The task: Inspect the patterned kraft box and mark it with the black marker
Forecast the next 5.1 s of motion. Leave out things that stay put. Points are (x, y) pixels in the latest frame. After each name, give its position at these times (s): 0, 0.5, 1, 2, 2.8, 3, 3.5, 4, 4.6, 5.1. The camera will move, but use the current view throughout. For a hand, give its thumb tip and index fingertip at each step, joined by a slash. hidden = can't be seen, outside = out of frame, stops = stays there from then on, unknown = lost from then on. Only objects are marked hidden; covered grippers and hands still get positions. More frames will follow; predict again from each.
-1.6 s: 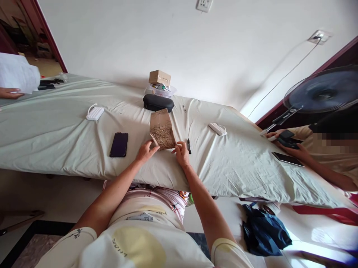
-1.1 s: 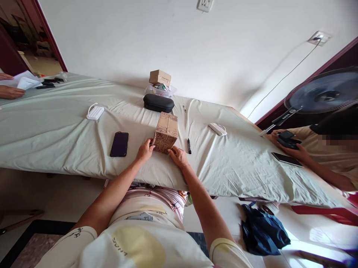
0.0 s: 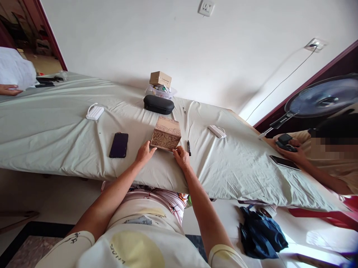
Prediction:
left hand: (154, 148)/(151, 145) (151, 147)/(152, 142) (154, 147)/(153, 144) (155, 146)/(152, 137) (152, 149)/(153, 138) (152, 148)/(154, 140) (147, 146)/(150, 138) (162, 151)/(148, 132) (159, 152)/(151, 132) (154, 147)/(150, 132)
right hand: (172, 149)/(175, 152) (175, 148)/(183, 138) (180, 147)/(181, 143) (170, 152)/(172, 152) (170, 139)/(170, 135) (170, 138)/(170, 136) (167, 146)/(171, 136) (164, 148)/(165, 139) (175, 143)/(177, 135) (179, 142)/(184, 138)

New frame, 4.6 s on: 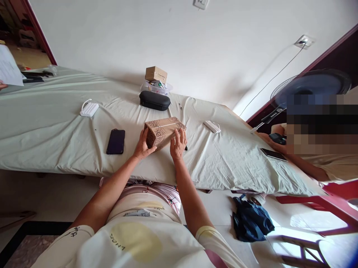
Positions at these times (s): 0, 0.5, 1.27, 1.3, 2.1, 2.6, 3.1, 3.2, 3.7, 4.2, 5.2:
left hand: (156, 147)/(148, 127) (151, 143)/(146, 127) (151, 141)/(139, 127) (151, 140)/(138, 127) (154, 139)/(137, 128) (145, 135)/(138, 129) (142, 135)/(140, 132) (143, 136)/(140, 133) (142, 138)/(139, 132) (152, 141)/(138, 130) (141, 133)/(139, 129)
right hand: (172, 137)/(173, 130) (176, 137)/(180, 133) (167, 140)/(177, 132) (167, 139)/(178, 132) (161, 139)/(176, 131) (173, 137)/(179, 133) (173, 138)/(174, 137) (171, 139)/(173, 137) (170, 142)/(173, 136) (160, 140)/(176, 133) (175, 139)/(179, 133)

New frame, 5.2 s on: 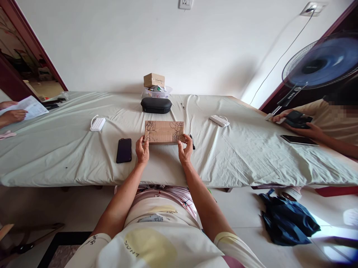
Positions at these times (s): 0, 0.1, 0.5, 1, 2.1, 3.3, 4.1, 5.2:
left hand: (146, 140)/(144, 136) (147, 140)/(144, 135) (151, 141)/(145, 136) (146, 142)/(145, 141) (151, 142)/(142, 135) (146, 140)/(142, 138) (148, 145)/(145, 141) (146, 144)/(143, 145)
right hand: (179, 141)/(183, 134) (178, 140)/(183, 133) (177, 140)/(182, 133) (177, 141)/(178, 139) (176, 141)/(179, 139) (177, 140)/(179, 137) (174, 145)/(177, 140) (177, 144)/(180, 145)

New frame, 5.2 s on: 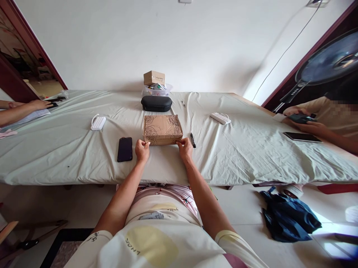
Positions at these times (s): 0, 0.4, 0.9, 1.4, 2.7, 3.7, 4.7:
left hand: (147, 142)/(144, 144) (146, 142)/(145, 142) (147, 142)/(146, 143) (147, 141)/(147, 143) (147, 140)/(147, 143) (153, 139)/(152, 132) (155, 141)/(150, 131)

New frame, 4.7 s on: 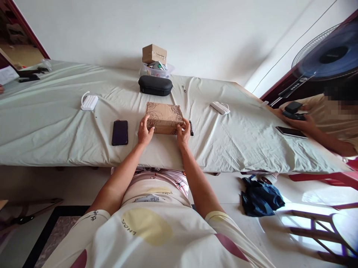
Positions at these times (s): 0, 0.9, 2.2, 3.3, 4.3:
dark purple smartphone: (120, 132) (120, 132) (125, 130) (172, 138) (149, 130)
left hand: (153, 126)/(148, 116) (152, 127)/(146, 113) (132, 135)/(115, 127) (177, 157)/(162, 137) (159, 147)/(138, 131)
right hand: (178, 125)/(182, 119) (176, 122)/(180, 116) (185, 122)/(185, 120) (171, 157)/(167, 152) (167, 156)/(169, 142)

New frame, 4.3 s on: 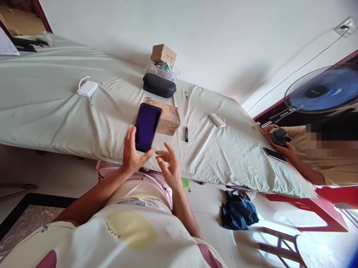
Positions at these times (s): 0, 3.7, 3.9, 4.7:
dark purple smartphone: (145, 127) (113, 122) stops
left hand: (152, 147)/(134, 126) (146, 115)/(146, 118) (145, 116)/(144, 115) (142, 126)/(142, 118)
right hand: (159, 158)/(164, 143) (182, 117)/(176, 119) (181, 123)/(176, 120) (177, 126)/(180, 123)

